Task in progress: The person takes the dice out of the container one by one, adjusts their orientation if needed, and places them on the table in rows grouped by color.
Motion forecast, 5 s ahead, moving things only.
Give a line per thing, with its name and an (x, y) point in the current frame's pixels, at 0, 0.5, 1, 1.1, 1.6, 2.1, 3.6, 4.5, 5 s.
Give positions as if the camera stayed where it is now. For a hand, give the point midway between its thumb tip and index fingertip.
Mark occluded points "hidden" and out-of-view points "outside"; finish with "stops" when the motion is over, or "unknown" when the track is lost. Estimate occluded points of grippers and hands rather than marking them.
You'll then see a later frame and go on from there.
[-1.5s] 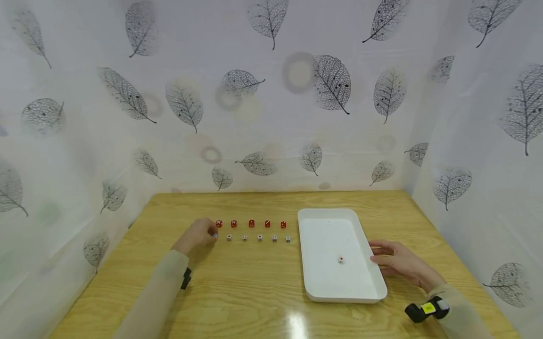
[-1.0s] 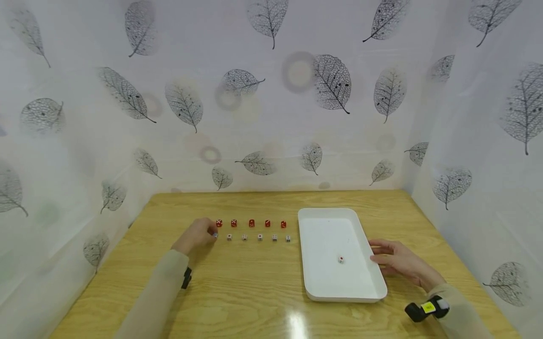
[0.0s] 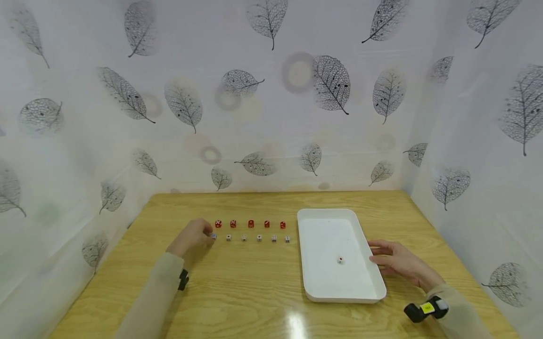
left hand: (212, 238) (212, 243) (231, 242) (233, 242) (249, 242) (265, 244) (326, 246) (338, 265) (340, 268)

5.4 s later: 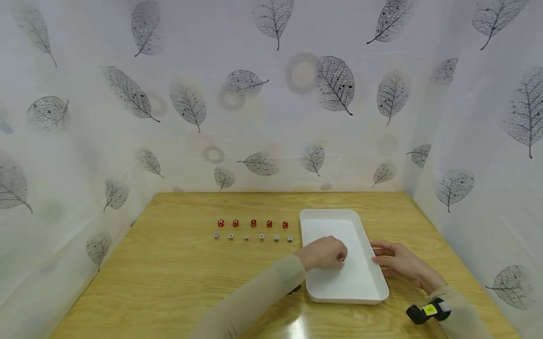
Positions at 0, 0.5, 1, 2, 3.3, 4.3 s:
small white die with red dot: (343, 260) (341, 252) (327, 242) (287, 231) (238, 220) (209, 225)
left hand: (342, 265) (341, 258) (330, 248) (289, 236) (241, 223) (210, 227)

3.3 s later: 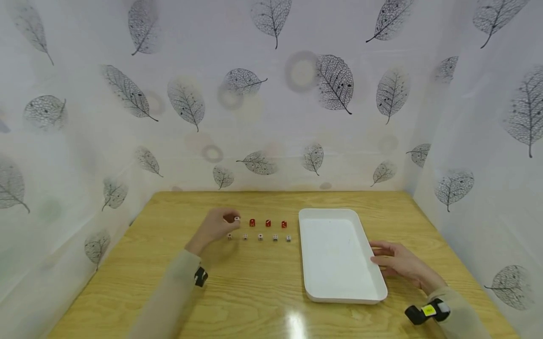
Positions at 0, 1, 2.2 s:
small white die with red dot: (237, 219) (208, 224) (201, 234)
left hand: (240, 223) (209, 226) (201, 236)

